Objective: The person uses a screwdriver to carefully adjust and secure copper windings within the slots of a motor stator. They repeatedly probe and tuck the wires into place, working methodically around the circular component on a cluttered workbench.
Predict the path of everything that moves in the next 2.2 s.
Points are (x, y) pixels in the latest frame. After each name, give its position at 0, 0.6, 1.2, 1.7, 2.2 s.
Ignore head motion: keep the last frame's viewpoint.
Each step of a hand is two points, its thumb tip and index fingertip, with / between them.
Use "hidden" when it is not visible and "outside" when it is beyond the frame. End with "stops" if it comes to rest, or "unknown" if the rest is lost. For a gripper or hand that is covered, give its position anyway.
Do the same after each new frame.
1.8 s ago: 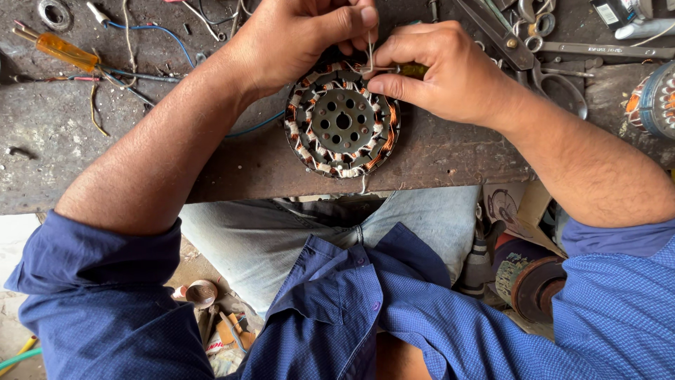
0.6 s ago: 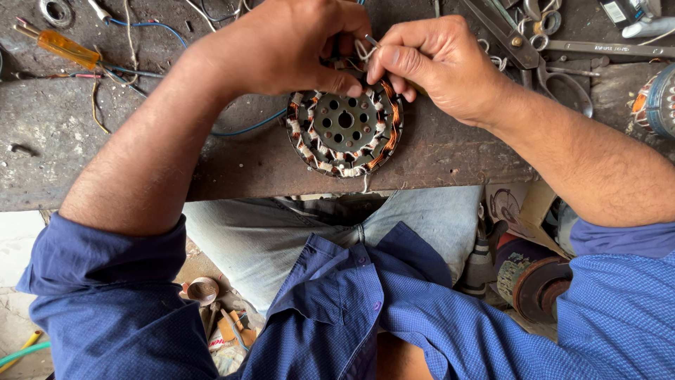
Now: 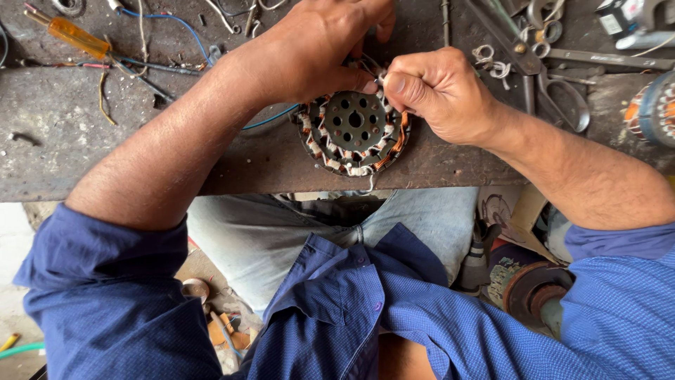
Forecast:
small yellow-handled screwdriver: (414, 57) (432, 55) (461, 33) (435, 60) (413, 82)
white binding thread: (378, 74) (414, 28) (401, 47) (357, 45) (343, 37)
left hand: (372, 91)/(380, 32) (378, 80)/(373, 63) (385, 21)/(381, 32) unknown
right hand: (393, 85)/(409, 116) (467, 19)/(401, 20) (449, 1)/(443, 30) (440, 16)/(446, 27) (376, 93)/(379, 75)

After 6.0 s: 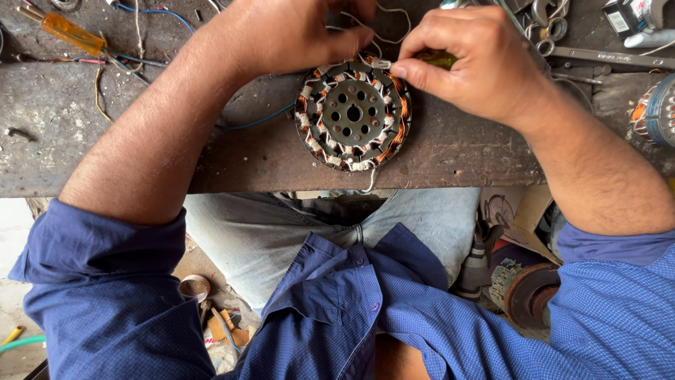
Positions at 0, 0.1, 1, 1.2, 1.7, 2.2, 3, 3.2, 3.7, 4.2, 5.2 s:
small yellow-handled screwdriver: (424, 60) (427, 61) (420, 48) hidden hidden hidden (414, 43) (423, 42) (419, 33) (415, 24) (405, 96)
white binding thread: (380, 40) (378, 50) (384, 59) (388, 55) (395, 39) (384, 41) (379, 63) (381, 69) (368, 72) (382, 62) (394, 40)
left hand: (364, 40)/(361, 24) (362, 58)/(363, 35) (364, 72)/(362, 27) (367, 70)/(365, 22) (382, 59)/(375, 54) (377, 1)/(379, 31) (369, 52)/(358, 33) (363, 81)/(362, 41) (366, 63)/(366, 31) (367, 63)/(369, 29) (364, 63)/(369, 45)
right hand: (398, 68)/(409, 64) (396, 65)/(412, 62) (391, 57)/(408, 60) (401, 34)/(411, 49) (404, 25)/(417, 47) (403, 46)/(420, 44) (395, 57)/(398, 70) (404, 47)/(399, 60) (381, 70)/(399, 81) (403, 38)/(409, 61) (391, 115)/(416, 108)

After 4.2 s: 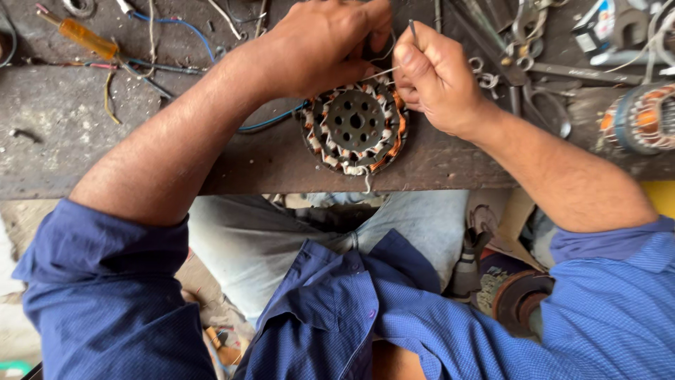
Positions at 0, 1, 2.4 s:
small yellow-handled screwdriver: (415, 38) (404, 104) (441, 56)
white binding thread: (384, 72) (394, 52) (396, 73)
left hand: (369, 73)/(372, 41) (366, 73)/(371, 56) (383, 87)/(382, 77)
right hand: (404, 50)/(408, 71) (390, 121)/(414, 115) (403, 60)/(414, 69)

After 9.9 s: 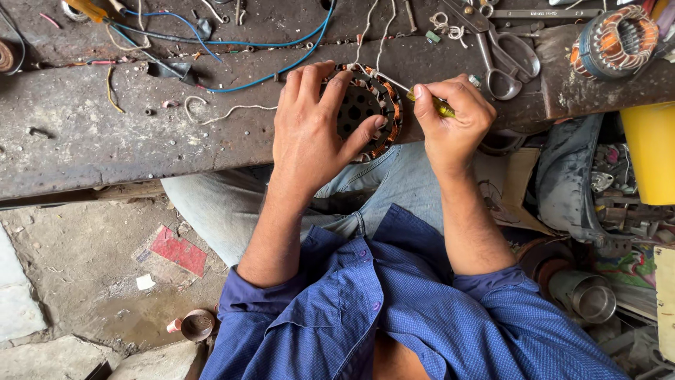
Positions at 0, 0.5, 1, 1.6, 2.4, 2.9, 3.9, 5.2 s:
small yellow-handled screwdriver: (416, 96) (415, 95) (417, 97) (422, 93) (412, 70) (409, 72) (434, 57) (432, 69)
white binding thread: (380, 37) (380, 37) (380, 37) (379, 34) (381, 35) (385, 39) (400, 75) (340, 107)
round motor stator with copper windings: (355, 112) (356, 112) (357, 113) (355, 112) (365, 111) (372, 108) (373, 109) (371, 121)
left hand: (381, 123)/(349, 68) (381, 123)/(346, 70) (382, 123)/(349, 72) (380, 122)/(347, 71) (384, 87)/(367, 59) (396, 85)/(398, 71) (404, 101)/(394, 92) (154, 233)/(125, 79)
right hand: (417, 85)/(425, 90) (415, 84)/(423, 91) (401, 90)/(415, 85) (404, 85)/(414, 81) (419, 66)/(418, 60) (423, 68)/(416, 63) (450, 57)/(447, 50) (444, 68)/(445, 62)

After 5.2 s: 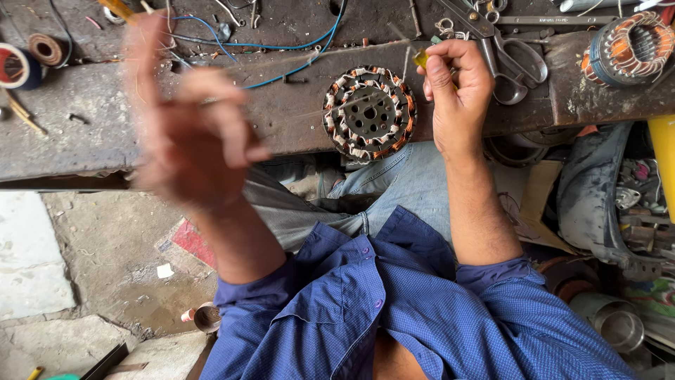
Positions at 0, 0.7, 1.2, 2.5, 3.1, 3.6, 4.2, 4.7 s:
small yellow-handled screwdriver: (420, 59) (559, 40) (485, 80) (437, 104) (488, 73) (435, 86) (420, 87) (426, 78)
white binding thread: (343, 103) (419, 65) stops
left hand: (157, 154)/(151, 32) (119, 31)/(16, 6) (398, 159)/(374, 74) (408, 145)/(359, 85) (403, 130)/(345, 79) unknown
right hand: (430, 58)/(431, 54) (559, 44)/(560, 32) (487, 84)/(490, 75) (423, 98)/(431, 87) (471, 72)/(490, 76) (440, 90)/(448, 74) (426, 88)/(428, 78) (426, 74)/(431, 71)

